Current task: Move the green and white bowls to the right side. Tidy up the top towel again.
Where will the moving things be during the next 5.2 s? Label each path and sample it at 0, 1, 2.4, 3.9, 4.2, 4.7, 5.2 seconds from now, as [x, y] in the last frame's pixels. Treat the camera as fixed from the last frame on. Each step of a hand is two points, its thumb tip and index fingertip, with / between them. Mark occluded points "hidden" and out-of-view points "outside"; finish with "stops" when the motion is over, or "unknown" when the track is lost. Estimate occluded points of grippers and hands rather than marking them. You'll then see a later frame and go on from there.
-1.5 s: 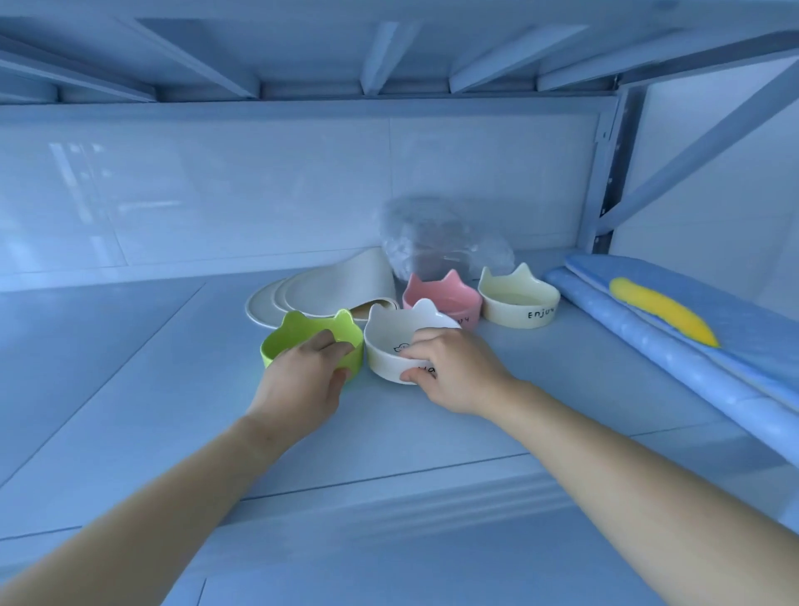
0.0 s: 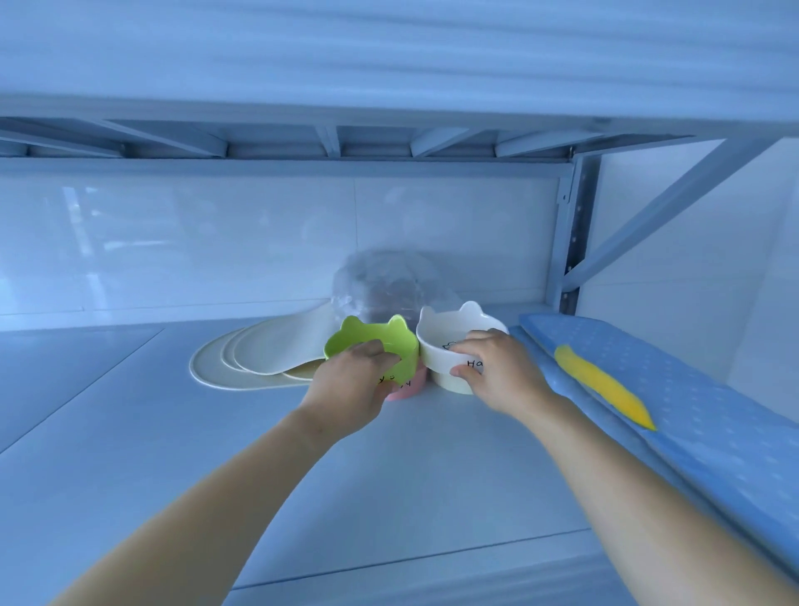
green cat-ear bowl: [372, 349] [386, 341] [389, 343] [389, 343] [389, 343] hidden hidden
white cat-ear bowl: [459, 337] [470, 334] [428, 354] hidden hidden hidden hidden
left hand: [398, 375]/[400, 353] [412, 366]/[422, 331] [182, 419]/[192, 389] unknown
right hand: [452, 364]/[451, 360] [459, 360]/[458, 350] [213, 427]/[212, 394] unknown

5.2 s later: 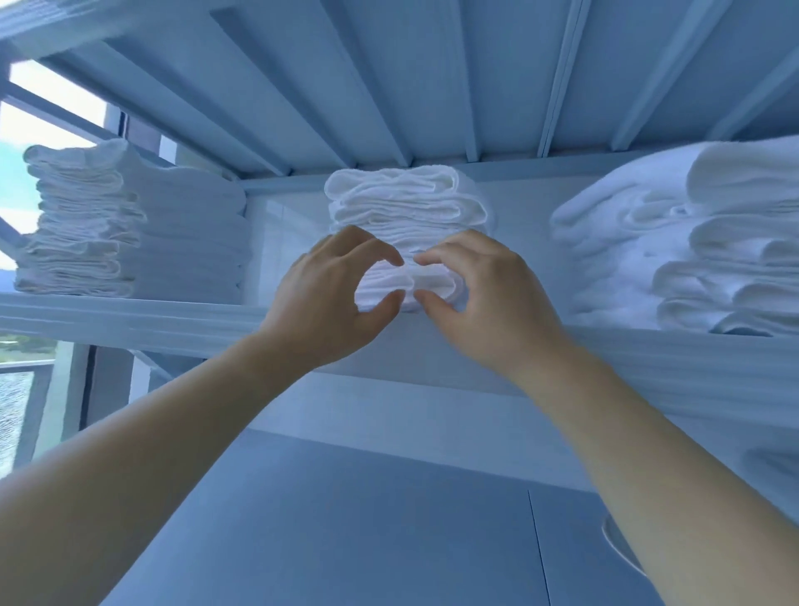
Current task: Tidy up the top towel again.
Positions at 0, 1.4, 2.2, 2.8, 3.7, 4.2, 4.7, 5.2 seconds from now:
stack of folded white towels: [407, 237] [397, 245] [300, 234] [224, 239] [213, 243] [203, 241] [266, 252] [266, 252]
left hand: [401, 288]/[399, 261] [346, 272]/[403, 222] [232, 263]/[296, 226] [176, 273]/[220, 231] [170, 270]/[208, 236] [180, 270]/[191, 229] [349, 258]/[361, 210] [621, 234]/[629, 174]
right hand: [419, 289]/[416, 258] [403, 300]/[390, 233] [294, 281]/[291, 238] [215, 283]/[215, 241] [210, 276]/[209, 252] [199, 285]/[212, 251] [378, 262]/[389, 230] [640, 231]/[631, 187]

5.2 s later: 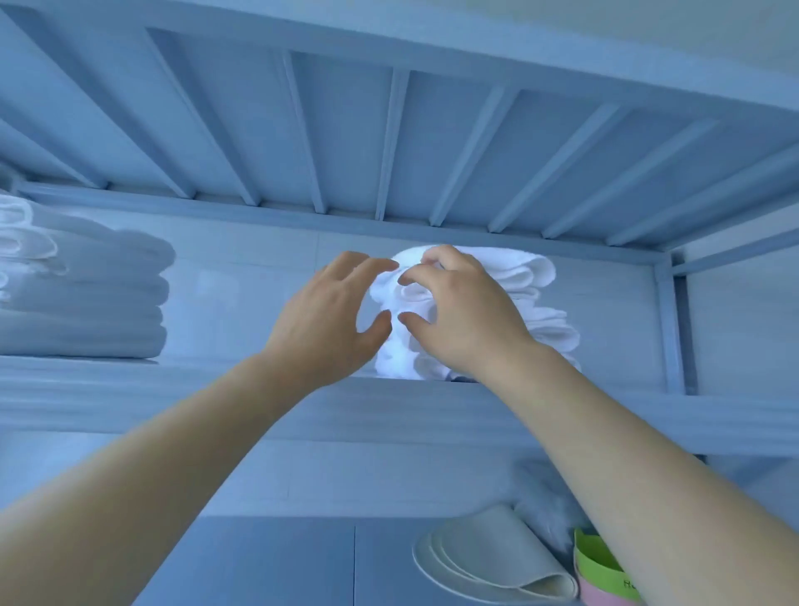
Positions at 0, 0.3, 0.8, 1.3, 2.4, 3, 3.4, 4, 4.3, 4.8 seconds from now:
stack of thick folded white towels: [481, 306] [481, 306] [472, 309] [420, 310] [164, 293] [143, 288] [143, 291] [132, 290] stops
left hand: [389, 308]/[396, 264] [486, 345]/[485, 288] [458, 365]/[479, 305] [393, 347]/[421, 303] [93, 334]/[137, 281] [83, 325]/[129, 266] [92, 302]/[128, 248] [75, 323]/[123, 278] [86, 331]/[118, 282] [151, 421]/[182, 379]
right hand: [401, 307]/[399, 273] [479, 344]/[484, 293] [505, 371]/[490, 307] [449, 350]/[435, 310] [155, 341]/[153, 287] [112, 309]/[140, 255] [125, 291]/[148, 258] [132, 316]/[148, 282] [131, 336]/[145, 302] [206, 410]/[209, 389]

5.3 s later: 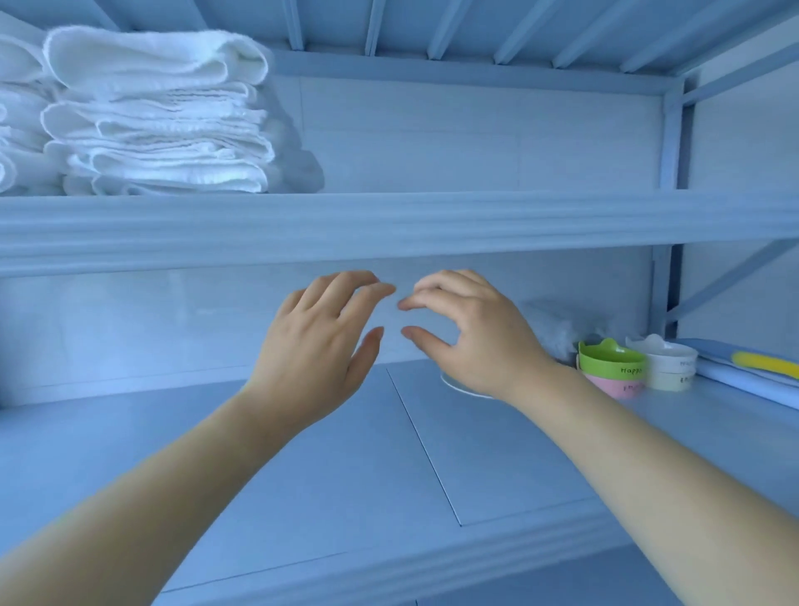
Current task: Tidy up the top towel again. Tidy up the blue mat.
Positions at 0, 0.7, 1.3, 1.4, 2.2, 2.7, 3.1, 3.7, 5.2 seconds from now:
folded blue dotted mat with yellow patch: [749, 367] [749, 367] [749, 367] [749, 367] [749, 367] [749, 367] outside outside outside
left hand: [374, 322]/[382, 287] [561, 421]/[543, 397] [771, 442]/[750, 419] [785, 440]/[769, 419] outside outside outside outside outside/[798, 383]
right hand: [404, 325]/[399, 308] [577, 416]/[570, 400] [778, 440]/[763, 425] [798, 440]/[785, 425] outside outside outside outside outside

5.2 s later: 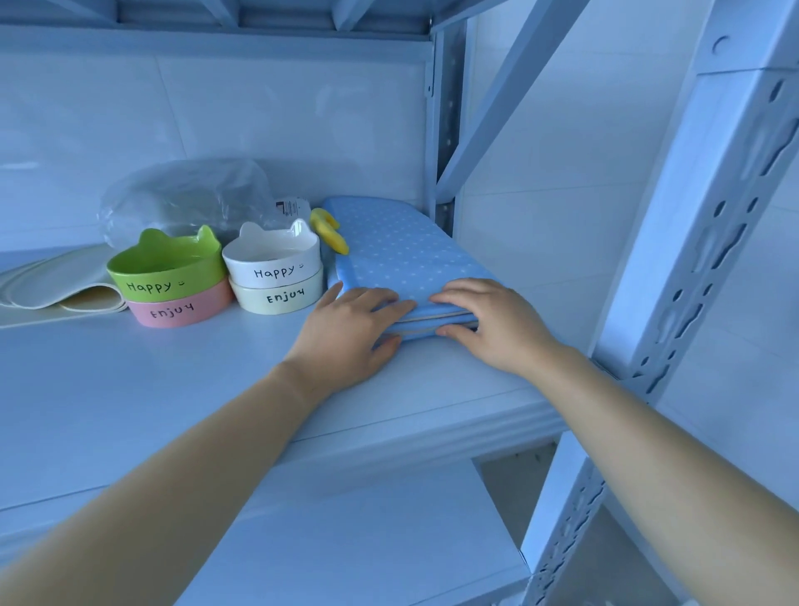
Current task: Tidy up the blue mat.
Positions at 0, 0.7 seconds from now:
folded blue dotted mat with yellow patch: [402, 260] [424, 273]
left hand: [395, 335]/[404, 306] [426, 371]/[420, 340]
right hand: [436, 325]/[430, 293] [450, 344]/[441, 308]

